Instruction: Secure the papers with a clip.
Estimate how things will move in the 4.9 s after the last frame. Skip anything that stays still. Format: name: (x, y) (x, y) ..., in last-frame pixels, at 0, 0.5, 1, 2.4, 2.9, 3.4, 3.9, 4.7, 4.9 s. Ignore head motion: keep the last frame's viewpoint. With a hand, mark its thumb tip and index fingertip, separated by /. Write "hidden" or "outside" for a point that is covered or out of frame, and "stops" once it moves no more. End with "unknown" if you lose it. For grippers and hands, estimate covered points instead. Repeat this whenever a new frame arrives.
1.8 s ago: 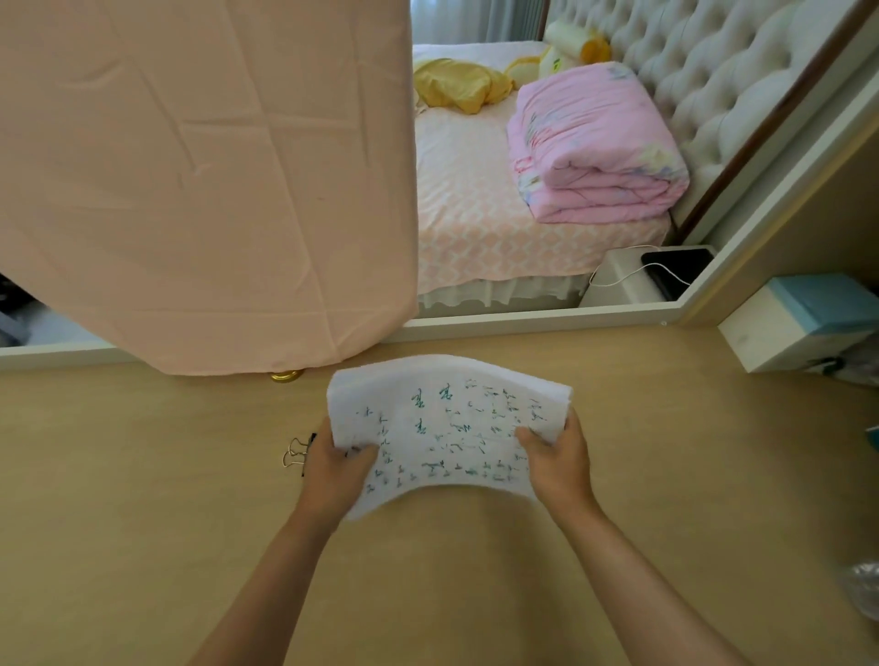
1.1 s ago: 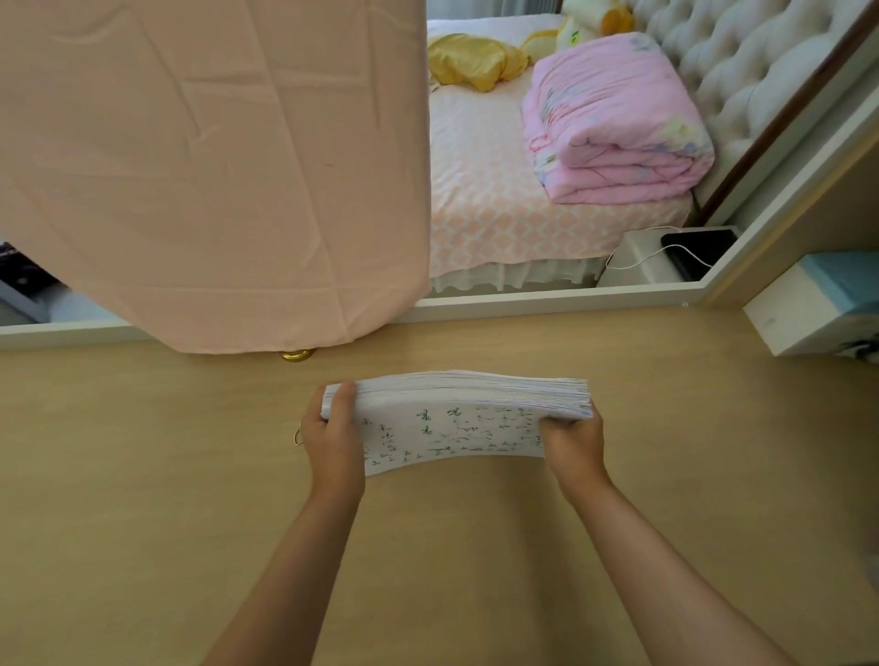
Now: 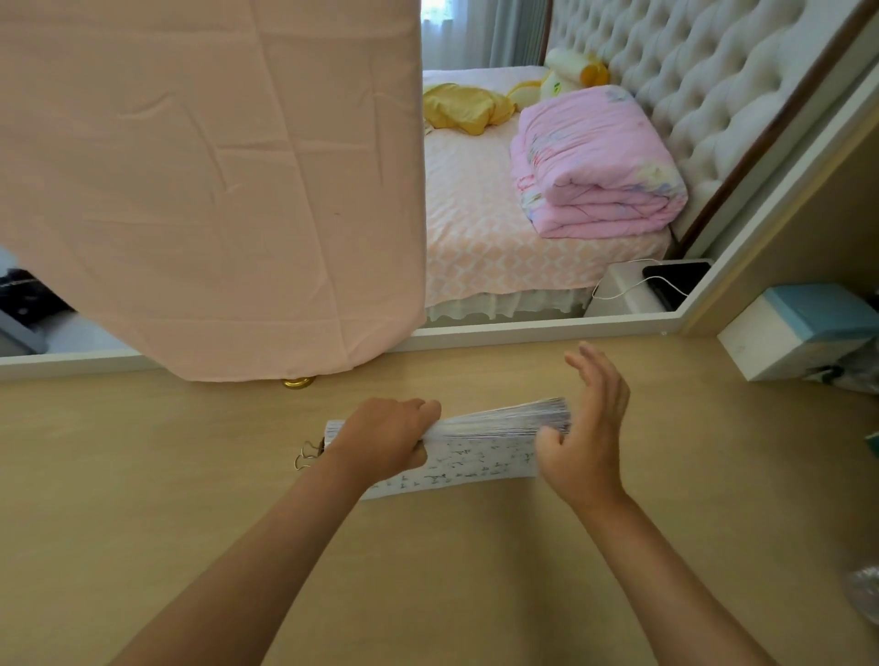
stack of handwritten papers: (450, 446) (437, 451) (435, 440) (436, 440) (449, 441) (435, 435) (439, 436) (441, 446) (444, 444)
black binder clip: (316, 452) (319, 456) (322, 458) (455, 514) (455, 514) (455, 514) (434, 496) (436, 393) (434, 387)
left hand: (411, 448)/(416, 431) (375, 447)/(372, 431) (320, 490)/(327, 456) (387, 424)/(394, 412) (421, 425)/(421, 409) (415, 419)/(413, 405) (417, 422)/(416, 405) (415, 417)/(421, 396) (415, 417)/(423, 398)
right hand: (558, 429)/(565, 358) (453, 429)/(459, 420) (452, 417)/(458, 406) (455, 418)/(460, 399) (463, 419)/(470, 405) (454, 477)/(439, 460) (447, 486)/(454, 487) (438, 398)/(449, 349) (434, 405)/(456, 352)

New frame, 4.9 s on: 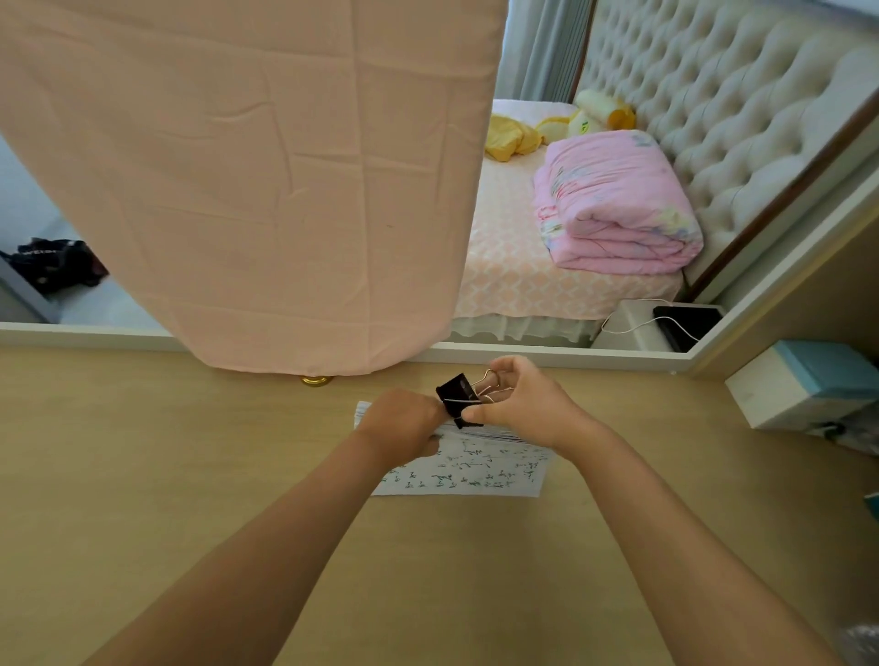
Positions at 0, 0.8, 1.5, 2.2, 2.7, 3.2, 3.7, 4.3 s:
black binder clip: (461, 400) (466, 389) (471, 424) (471, 420) (473, 421) (474, 436) (469, 423) (482, 424)
left hand: (437, 426)/(445, 409) (435, 429)/(441, 412) (435, 433)/(433, 420) (433, 432)/(431, 421) (436, 433)/(433, 423) (440, 437)/(436, 427) (439, 433)/(438, 422) (479, 436)/(480, 416)
right hand: (462, 416)/(485, 368) (470, 404)/(483, 360) (467, 422)/(470, 406) (468, 437)/(462, 387) (468, 389)/(467, 400) (471, 423)/(481, 417) (461, 459)/(471, 421) (497, 429)/(502, 419)

